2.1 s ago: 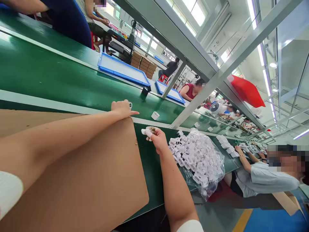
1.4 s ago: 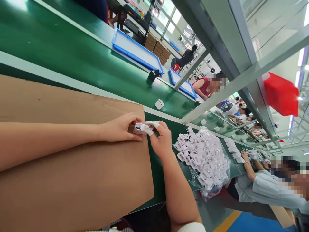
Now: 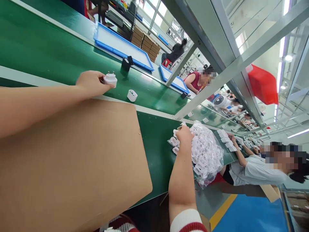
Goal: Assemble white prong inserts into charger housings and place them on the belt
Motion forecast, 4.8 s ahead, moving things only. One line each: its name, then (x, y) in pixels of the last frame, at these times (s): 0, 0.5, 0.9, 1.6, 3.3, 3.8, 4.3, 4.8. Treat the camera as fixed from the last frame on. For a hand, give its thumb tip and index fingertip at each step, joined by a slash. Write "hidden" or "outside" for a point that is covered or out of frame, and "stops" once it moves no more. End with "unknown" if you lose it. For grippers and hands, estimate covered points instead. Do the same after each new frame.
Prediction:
white charger housing: (110, 81) (89, 77) (89, 77) (89, 77) hidden hidden hidden hidden
white charger housing: (132, 96) (126, 94) (133, 125) (119, 126) hidden hidden (88, 73) (88, 73)
white prong insert: (111, 76) (89, 69) (89, 69) (89, 69) hidden hidden hidden hidden
white prong insert: hidden (163, 122) (151, 123) (110, 121) hidden hidden hidden (86, 64)
white prong insert: hidden hidden hidden hidden hidden hidden (159, 127) (160, 121)
left hand: (114, 87)/(107, 84) (129, 96)/(130, 91) (142, 130)/(139, 124) (135, 133)/(126, 134) unknown
right hand: (178, 133)/(177, 129) (162, 118)/(163, 118) (152, 122)/(153, 118) (141, 131)/(132, 127) (174, 130)/(174, 125) (169, 125)/(175, 122) (157, 128)/(160, 122) (156, 122)/(161, 115)

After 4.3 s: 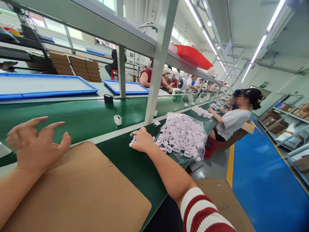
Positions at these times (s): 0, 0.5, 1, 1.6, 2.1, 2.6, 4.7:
white charger housing: (118, 120) (118, 120) (99, 122) (90, 159) (87, 172) (81, 174) (9, 145)
white charger housing: (155, 113) (155, 113) (155, 113) (155, 113) (155, 113) (155, 113) (95, 127)
white prong insert: (132, 142) (130, 136) (123, 139) (123, 135) (117, 148) (111, 158) (0, 138)
left hand: (71, 134)/(64, 120) (76, 134)/(75, 130) (114, 124)/(100, 125) (103, 157)/(104, 155) (101, 171)/(101, 169) (100, 171)/(93, 176) (99, 130)/(96, 121)
right hand: (130, 145)/(130, 136) (123, 141)/(125, 131) (120, 143)/(118, 133) (116, 137)/(118, 136) (97, 155)/(103, 144) (103, 162)/(90, 163) (116, 152)/(114, 147)

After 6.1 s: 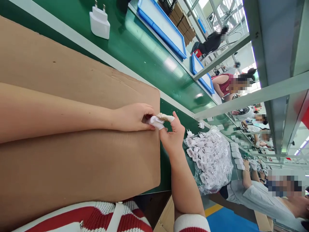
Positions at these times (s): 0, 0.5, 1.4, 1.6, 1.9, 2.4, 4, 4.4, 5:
white charger housing: (152, 121) (154, 121) (153, 123) (153, 121) (154, 122) (156, 121) hidden (98, 28) (98, 28)
white charger housing: hidden hidden hidden hidden (211, 111) (211, 111) (211, 111) (192, 99) (175, 120)
white prong insert: (155, 121) (156, 120) (157, 121) (157, 118) (156, 120) (157, 109) hidden (97, 14) (97, 14)
left hand: (157, 127)/(151, 123) (157, 128)/(150, 123) (155, 113)/(153, 122) (156, 109)/(157, 115) (159, 130)/(157, 122) (170, 125)/(162, 129) (165, 64)/(145, 34) (187, 102)/(179, 91) (167, 121)/(163, 117)
right hand: (158, 121)/(157, 118) (155, 120)/(159, 119) (153, 119)/(158, 117) (166, 117)/(167, 110) (162, 124)/(163, 116) (153, 129)/(160, 112) (180, 118)/(183, 112) (179, 118)/(181, 113) (177, 115)/(177, 109)

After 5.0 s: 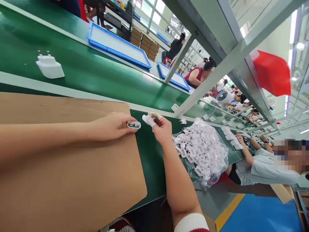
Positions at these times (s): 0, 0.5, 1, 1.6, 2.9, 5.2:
white charger housing: (134, 125) (117, 131) (115, 131) (118, 134) (123, 130) (53, 69)
white prong insert: (147, 119) (129, 128) (131, 130) (132, 129) (133, 119) (49, 59)
left hand: (137, 128)/(136, 127) (129, 135)/(125, 136) (129, 135)/(126, 135) (128, 124)/(127, 133) (132, 128)/(139, 127) unknown
right hand: (146, 120)/(146, 114) (139, 130)/(128, 124) (142, 134)/(131, 130) (142, 135)/(133, 131) (131, 137)/(130, 120) (167, 135)/(162, 133)

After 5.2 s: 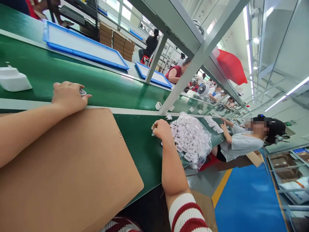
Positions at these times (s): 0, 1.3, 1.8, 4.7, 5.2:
white charger housing: hidden (118, 120) (118, 122) hidden (9, 77)
white charger housing: (158, 106) (158, 106) (158, 106) (158, 106) (76, 93)
white prong insert: (154, 131) (144, 122) (138, 120) hidden (20, 71)
clear bag of white inserts: (190, 139) (190, 139) (190, 139) (189, 132) (187, 137)
right hand: (155, 132)/(150, 131) (142, 128)/(143, 119) (134, 121)/(136, 120) (220, 121)/(219, 123) (208, 142)/(211, 143)

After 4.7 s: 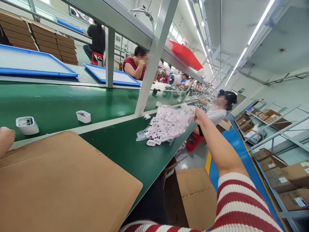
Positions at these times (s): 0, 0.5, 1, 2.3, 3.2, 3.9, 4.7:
white charger housing: (28, 125) (10, 128) (4, 122) (76, 156) (82, 157) (80, 157) (78, 157)
white prong insert: hidden hidden hidden (86, 144) (85, 152) (76, 155) (78, 154)
clear bag of white inserts: (169, 124) (169, 129) (164, 130) stops
right hand: (190, 107)/(191, 108) (187, 127)/(189, 127) (162, 125)/(156, 121) (83, 146)/(87, 138) (91, 152)/(90, 149) (80, 156)/(82, 148) (93, 151)/(77, 156)

